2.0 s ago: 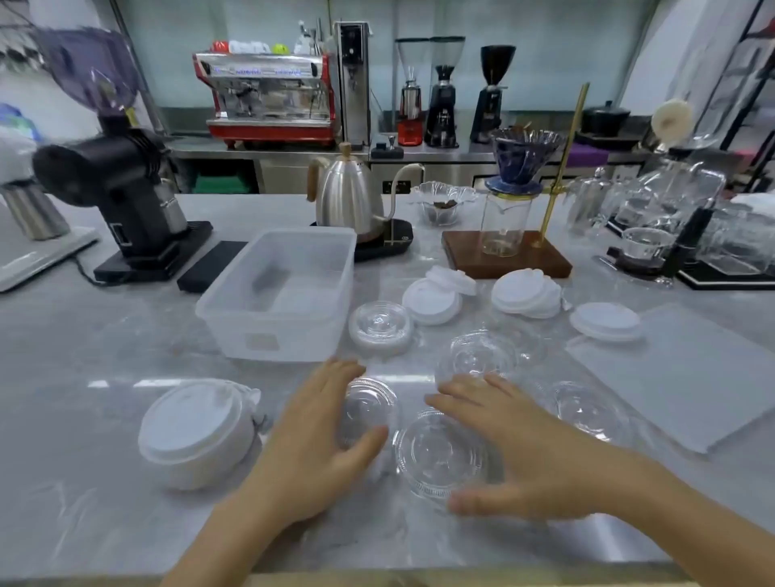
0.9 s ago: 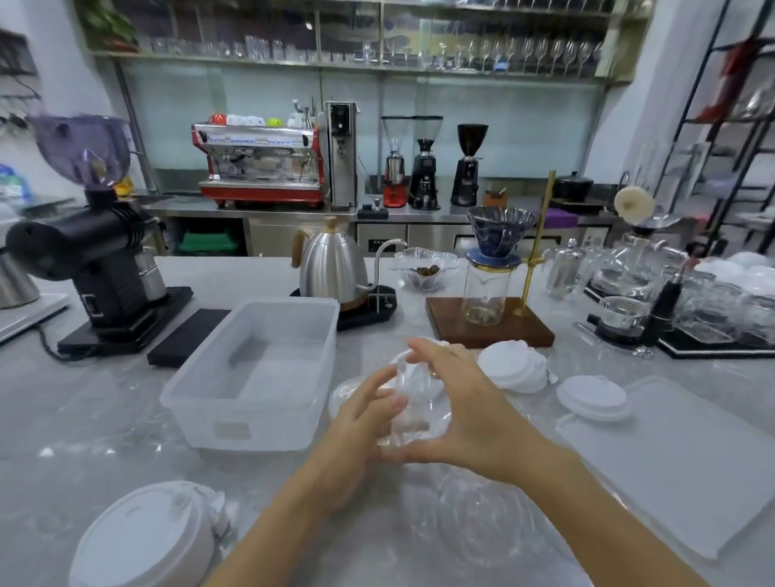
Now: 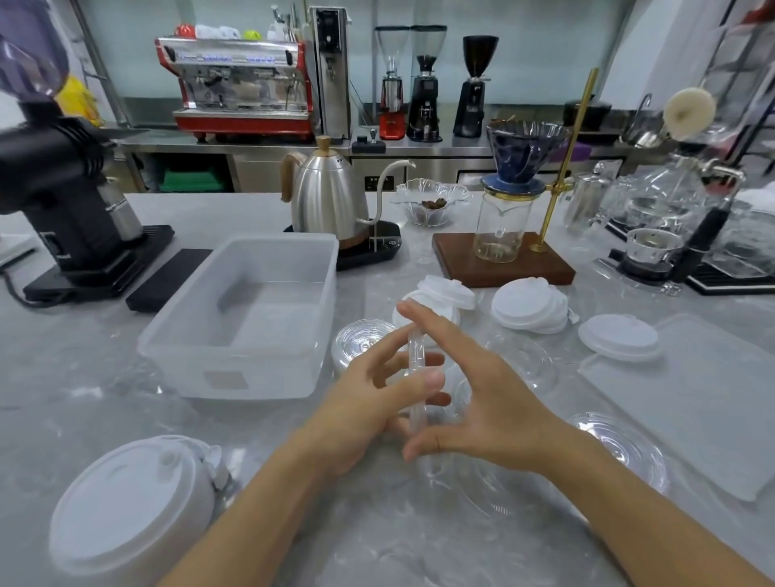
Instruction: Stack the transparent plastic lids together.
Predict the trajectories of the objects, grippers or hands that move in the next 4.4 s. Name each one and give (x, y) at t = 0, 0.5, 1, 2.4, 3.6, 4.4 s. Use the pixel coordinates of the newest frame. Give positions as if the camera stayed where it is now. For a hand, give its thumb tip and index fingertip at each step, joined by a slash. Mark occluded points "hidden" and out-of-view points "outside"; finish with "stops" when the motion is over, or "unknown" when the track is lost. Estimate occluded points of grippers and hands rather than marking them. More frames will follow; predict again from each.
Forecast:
transparent plastic lid: (415, 381) (393, 363) (388, 359) (382, 344) (393, 361) (389, 350)
transparent plastic lid: (490, 474) (505, 455) (503, 434) (395, 354) hidden hidden
transparent plastic lid: (481, 390) (481, 390) (481, 390) hidden (484, 398) (413, 348)
left hand: (440, 376)/(430, 324) (407, 341)/(413, 310) (399, 337)/(406, 307) (408, 330)/(401, 296) (418, 345)/(416, 312) (419, 339)/(408, 304)
right hand: (395, 451)/(402, 302) (474, 506)/(488, 372) (478, 499)/(476, 364) (411, 357)/(388, 327) (476, 434)/(494, 329) (449, 327)/(434, 309)

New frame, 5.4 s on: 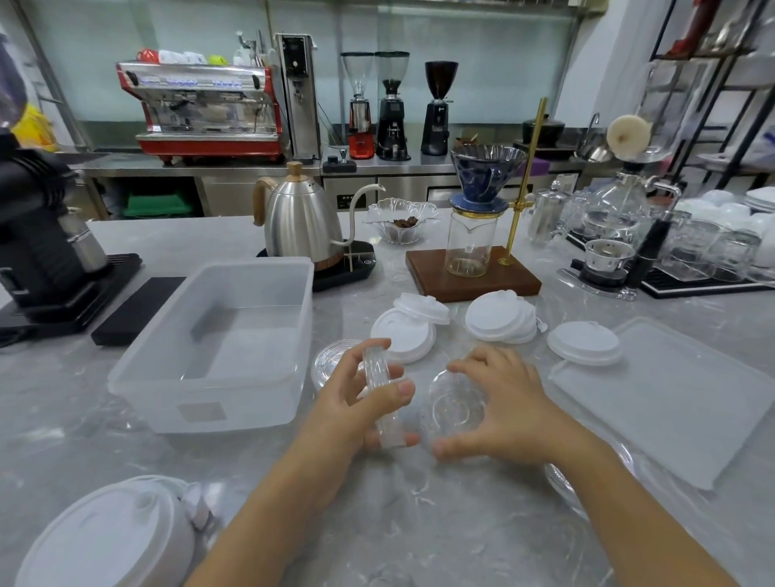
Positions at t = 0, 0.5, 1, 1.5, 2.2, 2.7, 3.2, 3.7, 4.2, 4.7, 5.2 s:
transparent plastic lid: (383, 397) (391, 400) (382, 379) (380, 378) (395, 383) (399, 384) (383, 375) (380, 375) (380, 375) (386, 377) (379, 373)
transparent plastic lid: (458, 405) (468, 390) (394, 383) hidden hidden hidden hidden hidden hidden hidden hidden
transparent plastic lid: hidden hidden hidden (466, 391) (463, 370) (429, 364) (395, 375) hidden hidden hidden hidden
transparent plastic lid: hidden hidden hidden hidden (447, 416) (447, 416) (447, 416) (438, 418) (448, 409) (416, 348) (397, 375)
left hand: (411, 394)/(401, 344) (420, 402)/(407, 351) (419, 386)/(384, 332) (435, 400)/(379, 326) (446, 413)/(394, 333) (447, 415)/(398, 334) (430, 399)/(383, 329) (423, 396)/(382, 331) (422, 394)/(381, 330) (430, 399)/(387, 334) (419, 392)/(382, 333)
right hand: (433, 452)/(437, 367) (461, 354)/(456, 350) (422, 372)/(394, 360) (478, 335)/(463, 328) (432, 411)/(456, 327) (442, 362)/(453, 312) (437, 356)/(398, 355) (408, 443)/(422, 353) (429, 407)/(430, 351) (448, 351)/(444, 325) (432, 363)/(401, 372)

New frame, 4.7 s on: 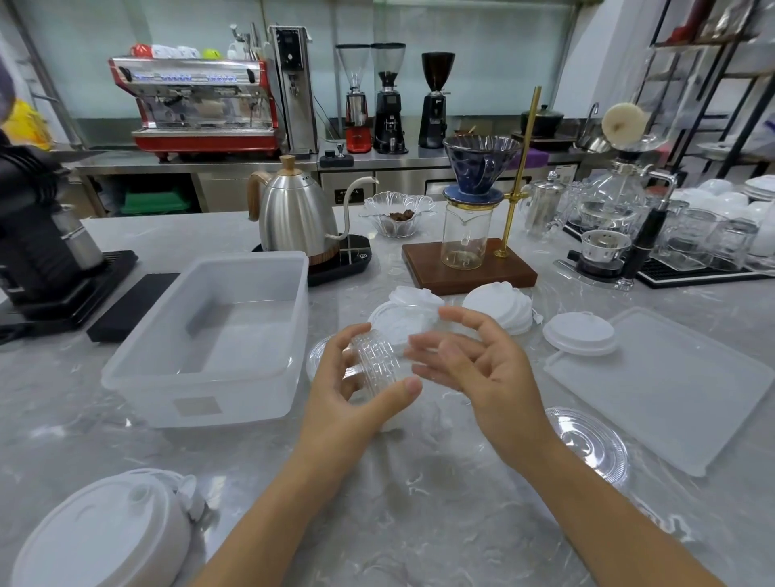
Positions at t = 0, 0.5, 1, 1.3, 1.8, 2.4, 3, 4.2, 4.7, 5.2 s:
transparent plastic lid: (379, 369) (372, 366) (374, 367) (374, 366) (377, 368) (379, 366) (378, 373) (382, 368) (376, 366) (392, 379)
transparent plastic lid: (406, 339) (386, 366) hidden hidden hidden hidden hidden hidden hidden hidden
transparent plastic lid: (492, 364) (492, 364) (482, 363) (474, 360) (427, 365) (393, 361) hidden hidden hidden hidden
transparent plastic lid: (581, 448) (581, 448) (581, 448) (581, 448) (581, 448) (581, 448) (581, 448) (417, 367) (391, 368) hidden
left hand: (422, 390)/(380, 326) (412, 383)/(375, 325) (415, 384)/(378, 326) (415, 387)/(379, 328) (415, 384)/(376, 329) (416, 390)/(380, 327) (424, 396)/(389, 338) (426, 384)/(390, 332) (420, 385)/(382, 331) (435, 402)/(398, 338)
right hand: (441, 343)/(437, 316) (424, 355)/(394, 363) (458, 370)/(499, 328) (451, 382)/(491, 316) (445, 353)/(446, 329) (418, 361)/(392, 346) (488, 402)/(482, 367) (447, 353)/(419, 338) (442, 362)/(395, 352) (537, 494)/(529, 394)

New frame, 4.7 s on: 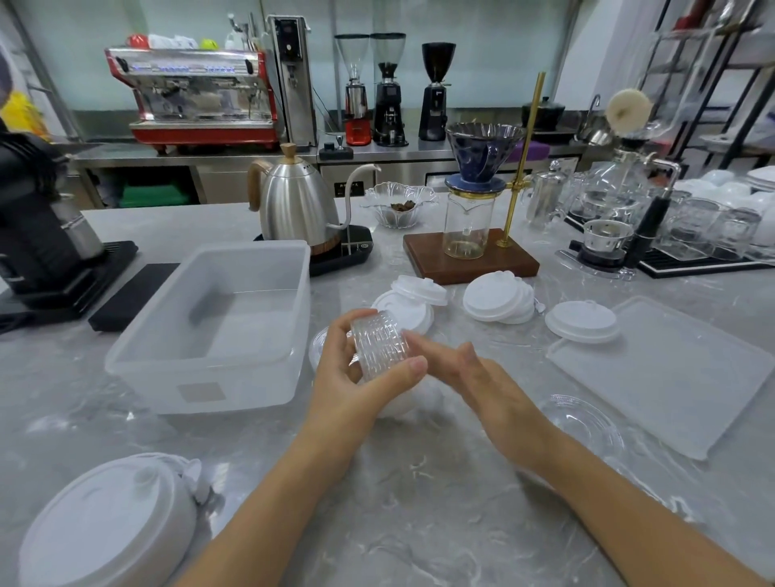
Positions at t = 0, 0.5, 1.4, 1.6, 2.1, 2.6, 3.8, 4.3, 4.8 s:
transparent plastic lid: (380, 351) (396, 363) (390, 353) (385, 353) (387, 361) (410, 378) (478, 338) stops
transparent plastic lid: (579, 433) (576, 443) (433, 336) (403, 348) hidden hidden hidden hidden hidden
short stack of transparent lids: (332, 351) (332, 351) (332, 351) (332, 351) (332, 351) (332, 351) (360, 351) stops
left hand: (424, 369)/(385, 316) (439, 385)/(402, 323) (434, 374)/(394, 320) (431, 374)/(389, 318) (437, 397)/(392, 323) (456, 418)/(409, 322) (393, 375)/(373, 316) (386, 364)/(377, 314) (389, 362)/(362, 313)
right hand: (446, 346)/(399, 337) (541, 477)/(532, 380) (448, 322)/(451, 327) (427, 360)/(417, 348) (444, 346)/(406, 355) (419, 367)/(382, 337) (468, 331)/(441, 310) (465, 334)/(448, 304) (463, 336)/(446, 310)

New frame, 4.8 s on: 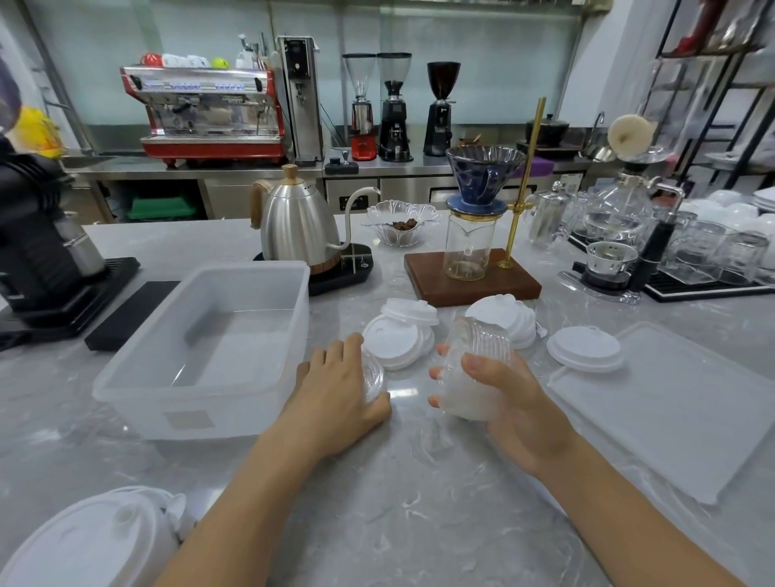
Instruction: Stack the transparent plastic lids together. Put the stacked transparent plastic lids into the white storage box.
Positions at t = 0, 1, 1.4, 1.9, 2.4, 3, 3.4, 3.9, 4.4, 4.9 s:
transparent plastic lid: (473, 370) (436, 379) (435, 378) (445, 378) (441, 390) (413, 361) (429, 365) (409, 329) (236, 256) (220, 276)
short stack of transparent lids: (360, 376) (405, 371) (409, 372) hidden hidden hidden hidden hidden hidden hidden
left hand: (385, 389)/(359, 336) (424, 364)/(421, 333) (432, 360)/(424, 325) (424, 362)/(436, 320) (429, 360)/(461, 364) (439, 366)/(398, 330) (411, 354)/(407, 349) (389, 320)/(389, 313) (204, 234)/(219, 245) (209, 268)/(210, 284)
right hand: (459, 370)/(443, 338) (408, 423)/(430, 329) (406, 421)/(431, 330) (420, 419)/(433, 331) (423, 421)/(428, 319) (420, 383)/(422, 347) (439, 367)/(427, 352) (422, 326)/(405, 318) (249, 249)/(254, 253) (219, 252)/(247, 253)

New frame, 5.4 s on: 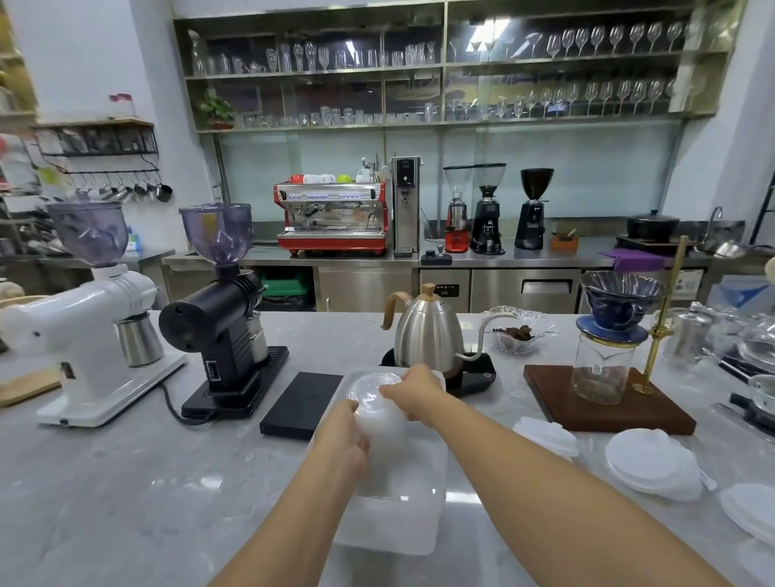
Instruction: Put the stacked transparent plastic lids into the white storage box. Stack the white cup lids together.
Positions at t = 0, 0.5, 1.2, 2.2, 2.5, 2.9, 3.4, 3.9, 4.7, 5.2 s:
white cup lid: (537, 468) (537, 468) (537, 468) (537, 468) (537, 468) (533, 464) (531, 455) (535, 452) (527, 439) (507, 437)
white cup lid: (546, 436) (546, 436) (546, 436) (546, 436) (546, 436) (543, 434) (558, 425) (568, 417) (534, 429) (513, 429)
left hand: (363, 405)/(366, 415) (353, 407)/(365, 416) (345, 402)/(360, 415) (550, 442)/(550, 427) (554, 486)/(518, 446) (574, 494)/(509, 424) (560, 493)/(519, 444) (568, 485)/(503, 418) (563, 464)/(496, 405) (540, 444)/(480, 390)
right hand: (382, 388)/(401, 387) (374, 394)/(392, 395) (387, 396)/(391, 392) (574, 398)/(579, 400) (572, 448)/(578, 437) (525, 448)/(541, 414) (574, 421)/(565, 430) (585, 418)/(575, 410) (551, 440)/(535, 423) (569, 423)/(542, 416)

